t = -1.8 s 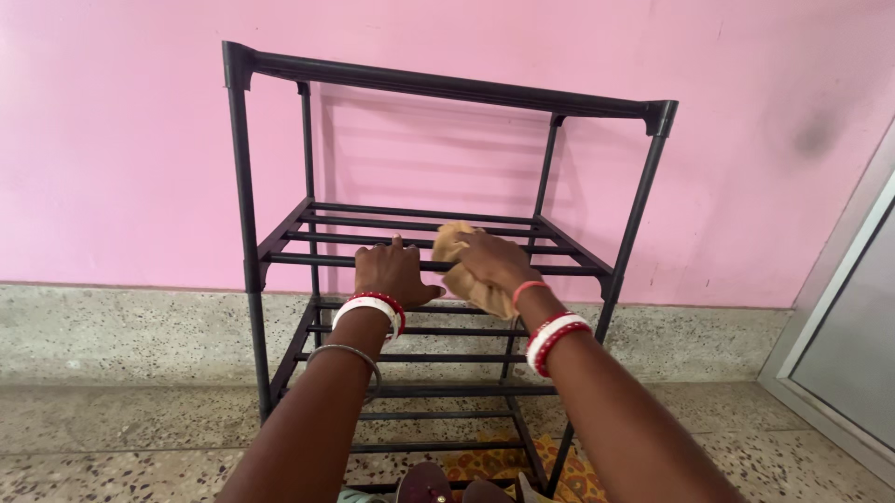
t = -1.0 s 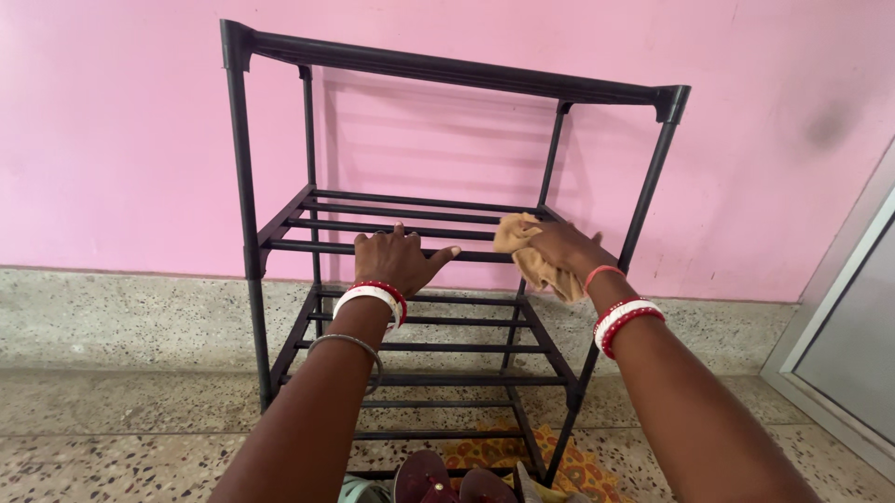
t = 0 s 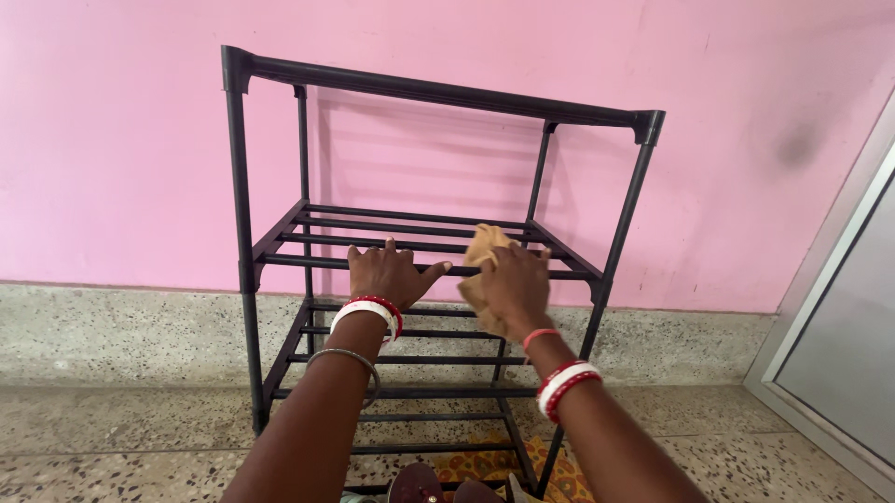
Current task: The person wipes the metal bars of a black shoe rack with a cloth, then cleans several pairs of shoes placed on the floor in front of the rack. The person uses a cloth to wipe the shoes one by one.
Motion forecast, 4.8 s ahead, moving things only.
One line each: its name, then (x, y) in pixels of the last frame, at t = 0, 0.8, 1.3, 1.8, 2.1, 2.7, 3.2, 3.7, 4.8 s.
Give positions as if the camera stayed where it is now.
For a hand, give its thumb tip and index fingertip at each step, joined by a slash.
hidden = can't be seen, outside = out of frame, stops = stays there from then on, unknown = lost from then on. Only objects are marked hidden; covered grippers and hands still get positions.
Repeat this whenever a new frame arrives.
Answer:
tan cleaning cloth: (485, 272) (537, 273) (519, 275) (440, 278) (438, 280) (515, 278) (564, 238) (607, 221) (591, 294)
left hand: (447, 263)/(402, 284) (448, 261)/(408, 263) (448, 260)/(408, 263) (438, 248)/(408, 230) (437, 251)/(413, 233) (477, 301)/(450, 254) (489, 339)/(472, 253) stops
right hand: (490, 259)/(495, 257) (539, 251)/(533, 249) (504, 261)/(510, 246) (426, 250)/(425, 266) (438, 253)/(431, 252) (530, 275)/(516, 255) (580, 280)/(576, 246) (610, 214)/(617, 195) (589, 296)/(598, 273)

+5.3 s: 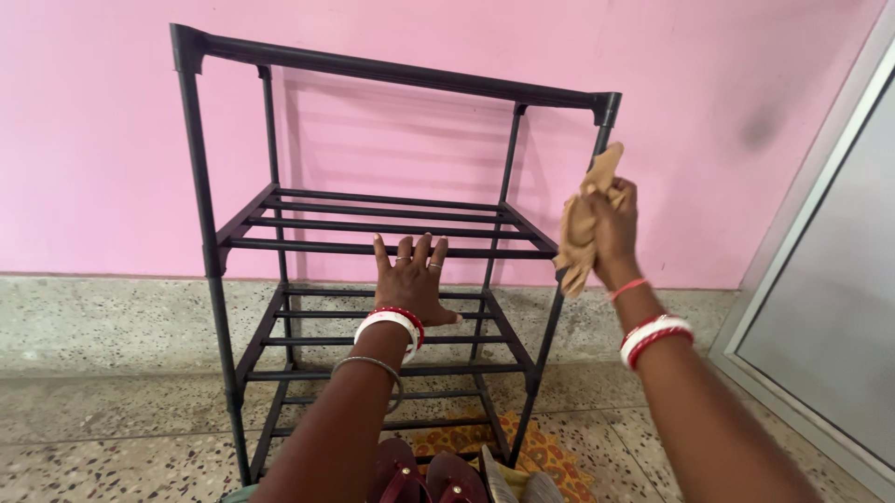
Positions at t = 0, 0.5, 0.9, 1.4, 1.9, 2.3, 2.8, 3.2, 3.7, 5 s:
tan cleaning cloth: (585, 221) (562, 254) (523, 246) (444, 249) (492, 253) (414, 247) (335, 252) (389, 252) (349, 250) (218, 208)
left hand: (457, 325)/(442, 239) (453, 327)/(439, 241) (456, 326)/(440, 241) (451, 321)/(432, 239) (400, 315)/(398, 238) (336, 314)/(331, 235) (292, 300)/(311, 233) (251, 301)/(283, 238) (244, 269)/(202, 209) (266, 283)/(237, 236)
right hand: (586, 187)/(598, 182) (567, 233)/(591, 221) (509, 283)/(522, 240) (447, 264)/(445, 236) (493, 268)/(498, 241) (414, 271)/(416, 238) (356, 292)/(334, 240) (392, 271)/(383, 240) (353, 270)/(346, 235) (241, 208)/(208, 181)

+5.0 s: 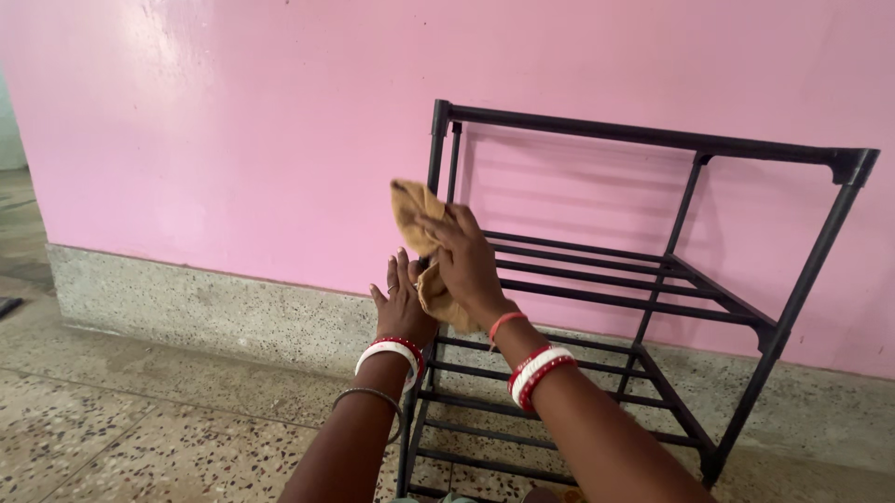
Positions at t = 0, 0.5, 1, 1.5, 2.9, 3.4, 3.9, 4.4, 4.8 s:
tan cleaning cloth: (422, 240) (441, 238) (439, 290) (446, 290) (457, 416) (490, 385) (546, 397) (598, 407) (644, 414)
left hand: (440, 308)/(421, 262) (439, 326)/(414, 269) (440, 304)/(412, 260) (425, 314)/(415, 274) (457, 377)/(462, 349) (474, 411)/(457, 376) (522, 417)/(503, 379) (558, 420)/(525, 377) (565, 426)/(525, 375)
right hand: (439, 242)/(419, 217) (442, 225)/(447, 197) (434, 265)/(433, 240) (466, 304)/(452, 278) (436, 399)/(445, 357) (488, 384)/(489, 364) (550, 395)/(549, 371) (601, 397)/(601, 378) (648, 410)/(649, 390)

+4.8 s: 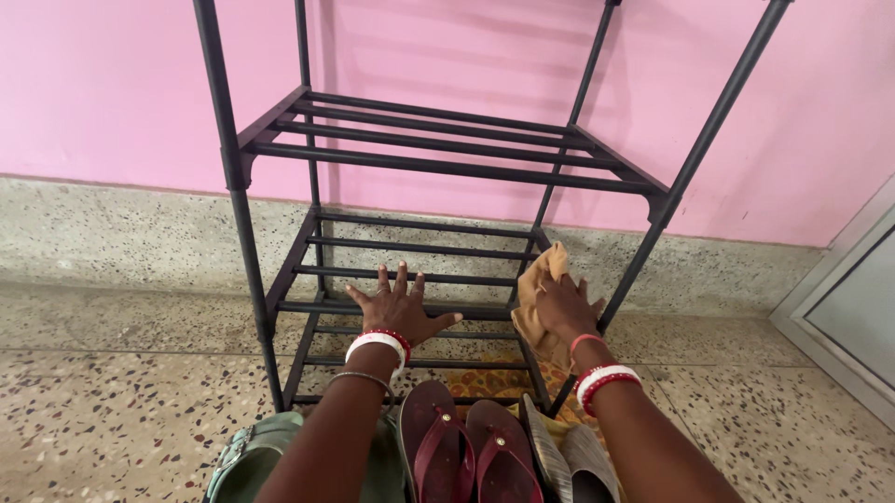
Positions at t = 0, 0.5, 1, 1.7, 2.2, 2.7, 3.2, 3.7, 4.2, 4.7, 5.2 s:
tan cleaning cloth: (537, 296) (543, 309) (552, 305) (548, 282) (516, 269) (482, 265) (543, 268) (564, 274) (561, 331) (556, 312) (527, 311)
right hand: (540, 292)/(542, 274) (554, 298)/(553, 289) (556, 297)/(576, 261) (541, 294)/(559, 251) (520, 259)/(518, 240) (485, 272)/(474, 252) (544, 277)/(542, 245) (558, 269)/(573, 255) (550, 303)/(561, 294) (557, 290)/(573, 263) (528, 293)/(531, 261)

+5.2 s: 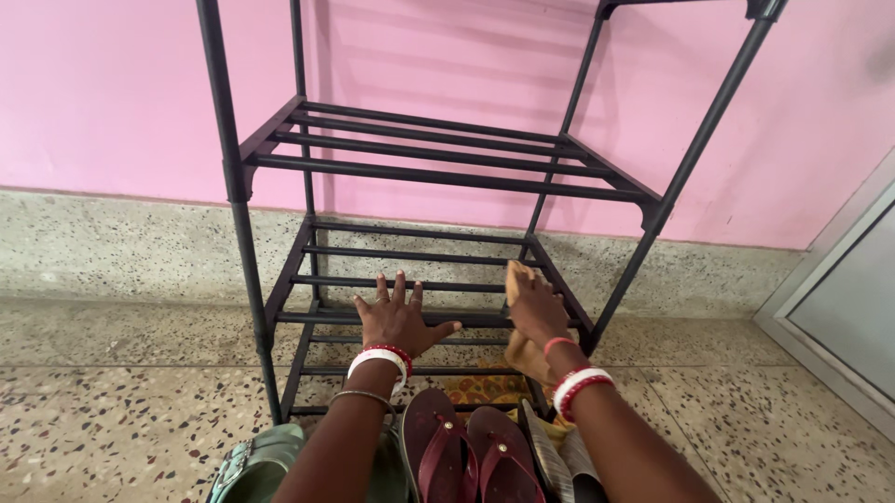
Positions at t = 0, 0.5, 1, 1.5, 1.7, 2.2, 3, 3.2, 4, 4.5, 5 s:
tan cleaning cloth: (520, 319) (453, 318) (526, 312) (538, 325) (517, 332) (484, 341) (553, 311) (550, 313) (540, 278) (488, 278) (447, 268)
right hand: (521, 300)/(523, 268) (438, 300)/(436, 268) (522, 299)/(510, 268) (544, 314)/(548, 286) (528, 315)/(521, 296) (477, 332)/(477, 311) (542, 311)/(556, 283) (543, 310)/(555, 283) (543, 284)/(538, 264) (496, 285)/(483, 264) (469, 282)/(446, 260)

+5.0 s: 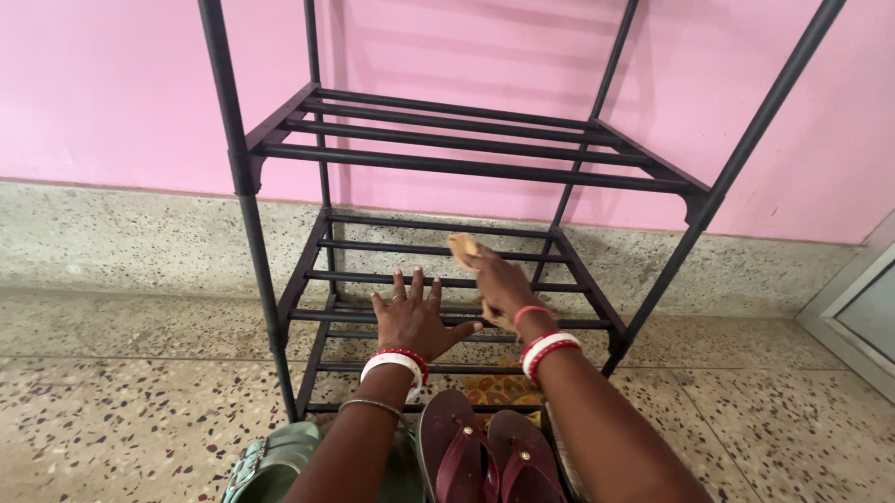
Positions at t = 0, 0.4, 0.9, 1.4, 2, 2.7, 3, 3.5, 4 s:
tan cleaning cloth: (468, 263) (537, 270) (561, 283) (589, 326) (576, 278) (578, 294) (548, 301) (470, 295) (562, 299)
right hand: (490, 277)/(467, 254) (552, 282)/(533, 258) (562, 291)/(562, 265) (592, 287)/(597, 285) (579, 274)/(573, 254) (581, 290)/(579, 256) (554, 302)/(545, 267) (479, 298)/(454, 267) (570, 298)/(555, 267)

